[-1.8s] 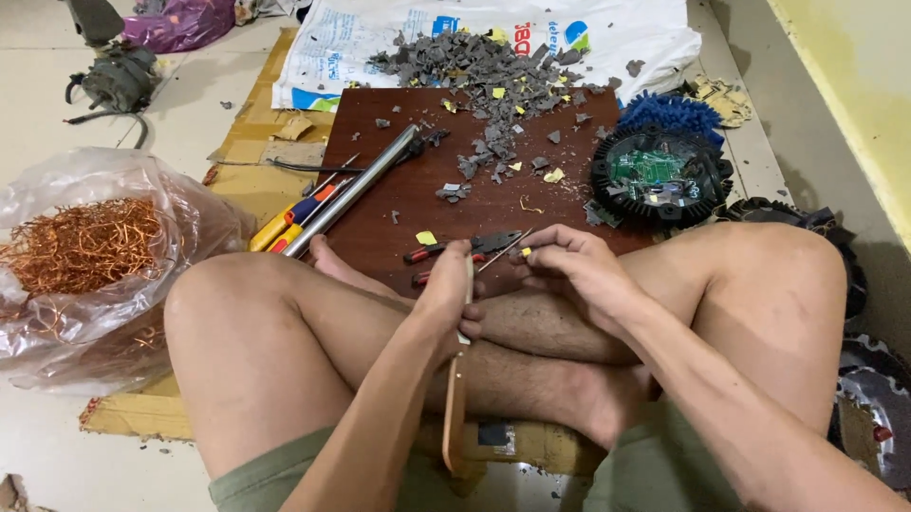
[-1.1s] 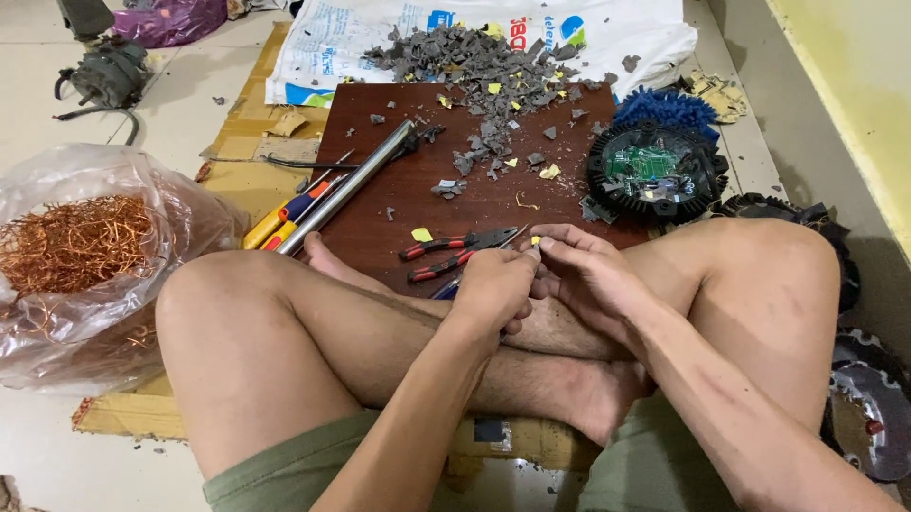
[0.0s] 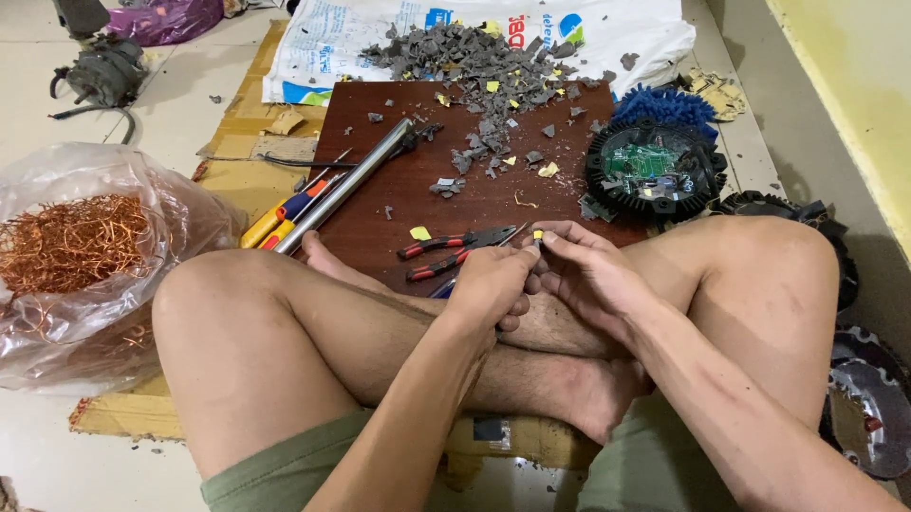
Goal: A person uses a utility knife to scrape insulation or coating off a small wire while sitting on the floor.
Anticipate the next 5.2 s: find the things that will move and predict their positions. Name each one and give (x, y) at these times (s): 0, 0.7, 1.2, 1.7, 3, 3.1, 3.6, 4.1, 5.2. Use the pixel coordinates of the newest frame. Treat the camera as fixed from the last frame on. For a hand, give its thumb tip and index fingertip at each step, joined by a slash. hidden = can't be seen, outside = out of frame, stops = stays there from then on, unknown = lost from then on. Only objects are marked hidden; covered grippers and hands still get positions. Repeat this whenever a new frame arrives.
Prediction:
wooden-handled knife: hidden hidden hidden hidden (544, 351) (540, 352) (535, 360) hidden (441, 341)
left hand: (533, 252)/(543, 270) (531, 254)/(539, 268) (532, 254)/(538, 267) (529, 253)/(536, 267) (528, 245)/(535, 254) (530, 244)/(543, 256) (522, 256)/(523, 260) (519, 242)/(522, 233) (524, 252)/(532, 223)
right hand: (542, 235)/(533, 227) (541, 237)/(532, 227) (538, 240)/(530, 232) (535, 238)/(532, 232) (529, 238)/(524, 230) (531, 239)/(523, 231) (524, 245)/(516, 239) (546, 228)/(540, 219) (544, 233)/(539, 219)

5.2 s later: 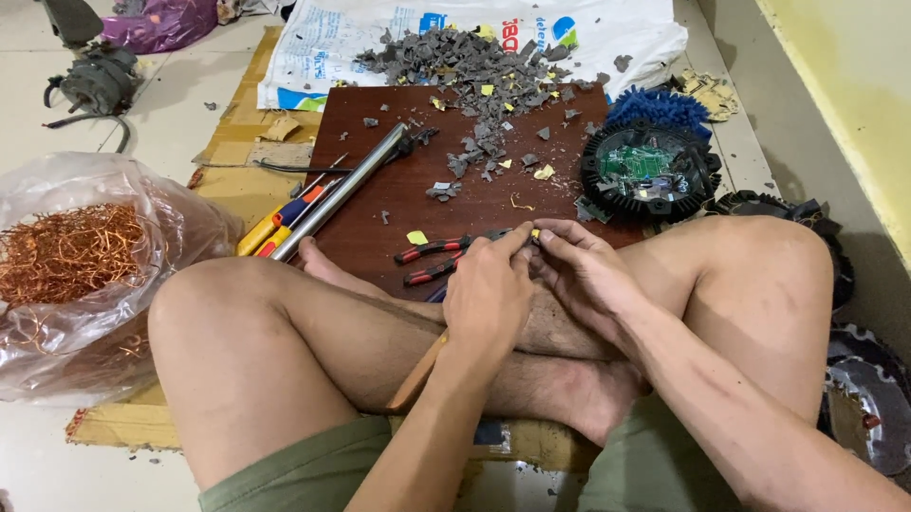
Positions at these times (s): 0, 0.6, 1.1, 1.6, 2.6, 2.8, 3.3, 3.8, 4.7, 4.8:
wooden-handled knife: (438, 346) (439, 351) (440, 355) (461, 365) (497, 383) (501, 377) (497, 363) (485, 358) (472, 349) (470, 347)
strip of yellow tape: hidden hidden hidden (523, 242) (522, 235) (522, 234) (518, 233) (501, 232) (485, 228) (481, 227)
left hand: (520, 256)/(527, 227) (518, 250)/(525, 228) (514, 257)/(530, 242) (510, 249)/(513, 236) (516, 242)/(516, 230) (518, 243)/(517, 229) (499, 241)/(500, 229) (483, 241)/(482, 229) (464, 238)/(465, 225) (462, 236)/(462, 225)
right hand: (540, 236)/(535, 222) (538, 236)/(535, 226) (525, 243)/(529, 235) (524, 252)/(527, 237) (539, 245)/(541, 227) (527, 242)/(537, 230) (539, 239)/(543, 227) (540, 238)/(539, 227) (548, 236)/(540, 225) (550, 234)/(542, 224)

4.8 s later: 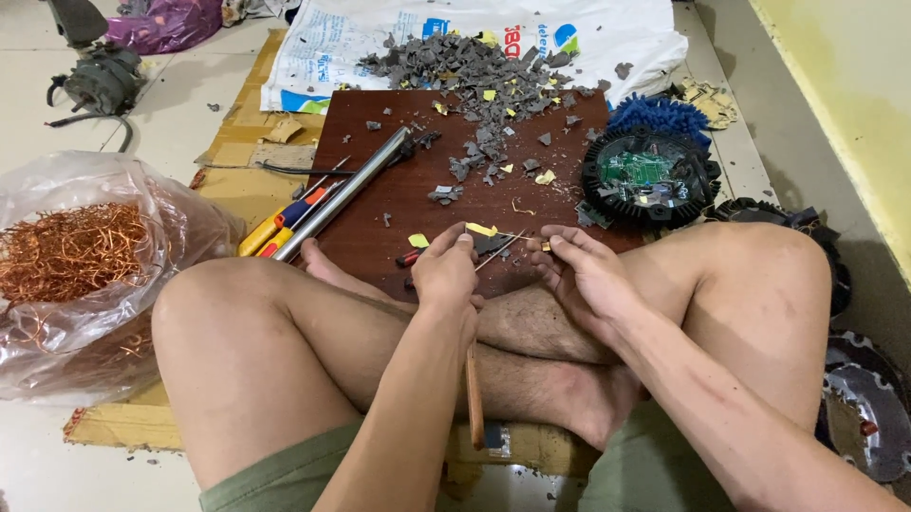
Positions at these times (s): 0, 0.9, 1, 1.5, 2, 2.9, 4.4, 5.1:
wooden-handled knife: (471, 350) (488, 344) (492, 345) (485, 339) (473, 332) (489, 338) (482, 335) (474, 338)
small yellow-taped wire coil: (545, 246) (538, 255) (537, 257) (537, 257) (542, 256) (541, 247) (531, 256) (514, 263)
strip of yellow tape: (484, 230) (501, 225) (501, 218) (497, 218) (488, 237) (366, 219) stops
left hand: (464, 240)/(465, 228) (514, 246)/(508, 260) (525, 253)/(516, 259) (526, 258)/(520, 254) (503, 254)/(503, 251) (542, 262)/(525, 251) (524, 260)/(512, 254) (516, 273)/(509, 260)
right hand: (552, 239)/(544, 228) (538, 245)/(535, 234) (537, 246)/(536, 237) (532, 248)/(533, 241) (537, 242)/(541, 235) (542, 237)/(543, 230) (540, 222)/(538, 227) (570, 207)/(570, 207)

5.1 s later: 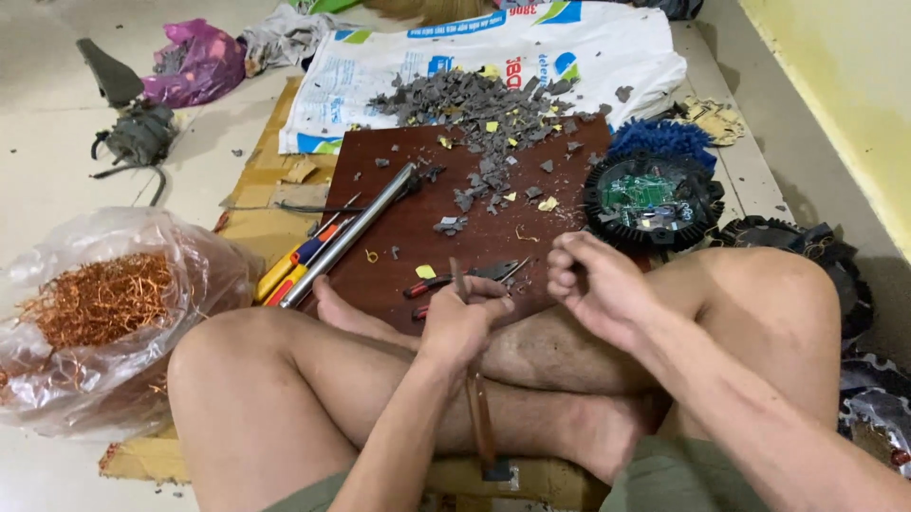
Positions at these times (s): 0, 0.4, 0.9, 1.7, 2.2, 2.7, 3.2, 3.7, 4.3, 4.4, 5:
wooden-handled knife: (473, 373) (506, 352) (487, 346) (479, 373) (478, 368) (462, 363) (479, 341) (483, 348) (474, 359) (469, 360) (489, 365)
small yellow-taped wire coil: (510, 297) (496, 271) (475, 267) (511, 294) (523, 300) (517, 297) (495, 256) (508, 255) (511, 279) (513, 279) (522, 279)
left hand: (511, 307)/(505, 294) (494, 269)/(499, 265) (471, 269)/(478, 265) (510, 295)/(510, 294) (519, 312)/(530, 295) (516, 299)/(516, 293) (492, 255)/(495, 261) (507, 256)/(505, 249) (505, 280)/(508, 263) (507, 285)/(510, 268) (511, 280)/(525, 277)
right hand: (560, 241)/(560, 241) (579, 232)/(578, 234) (585, 215)/(588, 218) (526, 305)/(527, 232) (550, 273)/(548, 288) (551, 257)/(548, 271) (558, 232)/(555, 249) (517, 248)/(502, 248) (527, 274)/(519, 268) (530, 278)/(523, 272) (549, 260)/(541, 261)

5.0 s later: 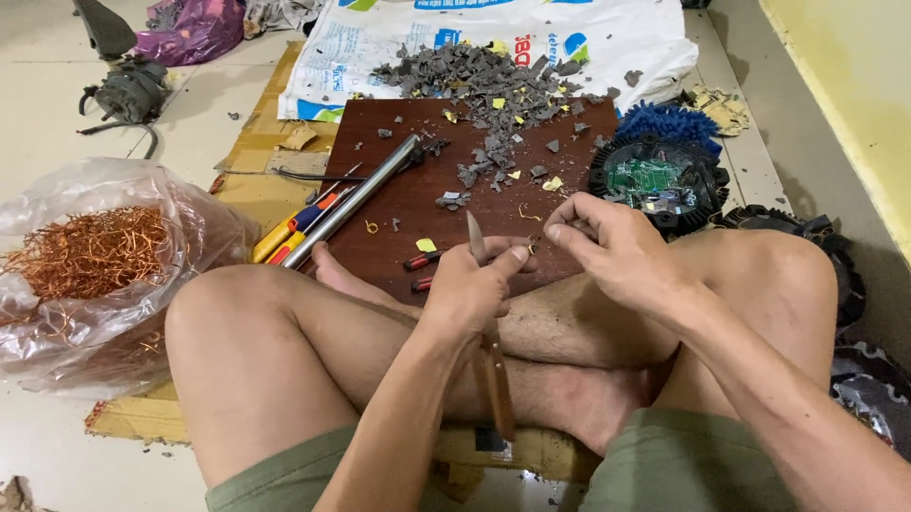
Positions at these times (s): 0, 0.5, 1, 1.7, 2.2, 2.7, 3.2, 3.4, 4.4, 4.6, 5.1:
wooden-handled knife: (491, 333) (461, 328) (434, 276) (471, 348) (466, 348) (473, 347) (482, 345) (479, 334) (486, 349) (481, 350) (489, 356)
small yellow-taped wire coil: (530, 247) (500, 254) (477, 249) (519, 277) (499, 263) (495, 272) (513, 257) (475, 237) (513, 268) (515, 266) (527, 278)
left hand: (519, 248)/(531, 246) (499, 266)/(500, 246) (474, 260)/(471, 242) (515, 277)/(513, 264) (498, 272)/(493, 255) (494, 280)/(494, 267) (514, 272)/(510, 268) (478, 241)/(478, 238) (514, 280)/(508, 260) (517, 276)/(511, 258) (529, 289)/(523, 266)
right hand: (558, 229)/(549, 231) (560, 249)/(549, 249) (573, 246)/(563, 251) (532, 273)/(523, 279) (541, 275)/(541, 287) (570, 253)/(564, 255) (587, 227)/(581, 230) (570, 273)/(564, 282) (544, 270)/(540, 282) (549, 266)/(545, 283) (568, 244)/(558, 253)

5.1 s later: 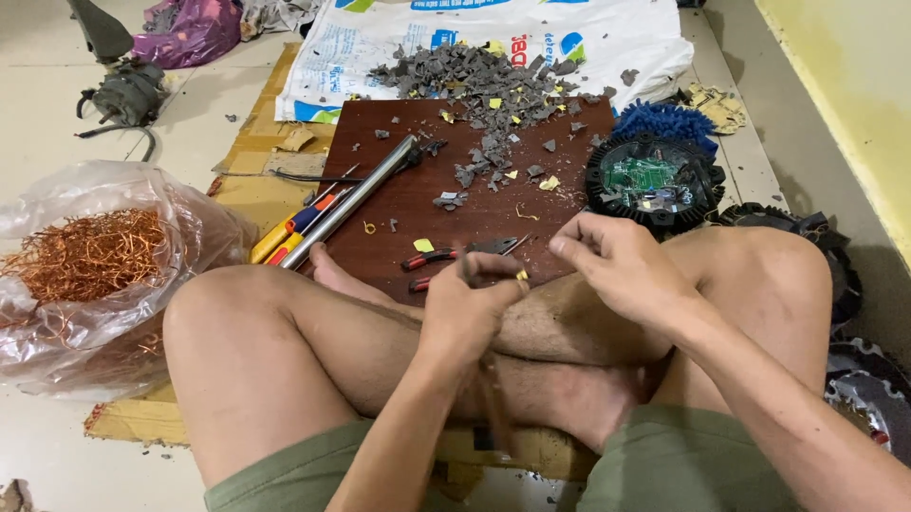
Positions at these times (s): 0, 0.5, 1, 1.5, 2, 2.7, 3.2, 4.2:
wooden-handled knife: (485, 356) (477, 354) (466, 337) (467, 361) hidden hidden hidden hidden
small yellow-taped wire coil: (522, 277) (529, 278) (510, 257) (507, 271) (499, 279) (521, 264) (522, 278) (531, 253)
left hand: (525, 288)/(519, 265) (531, 288)/(527, 269) (506, 262)/(506, 251) (509, 278)/(500, 266) (506, 286)/(509, 276) (519, 273)/(521, 261) (520, 286)/(524, 272) (525, 265)/(529, 252)
right hand: (564, 243)/(553, 253) (564, 222)/(562, 231) (520, 277)/(505, 259) (542, 282)/(534, 293) (565, 266)/(555, 279) (548, 268)/(525, 259) (559, 250)/(547, 263) (541, 257)/(524, 233)

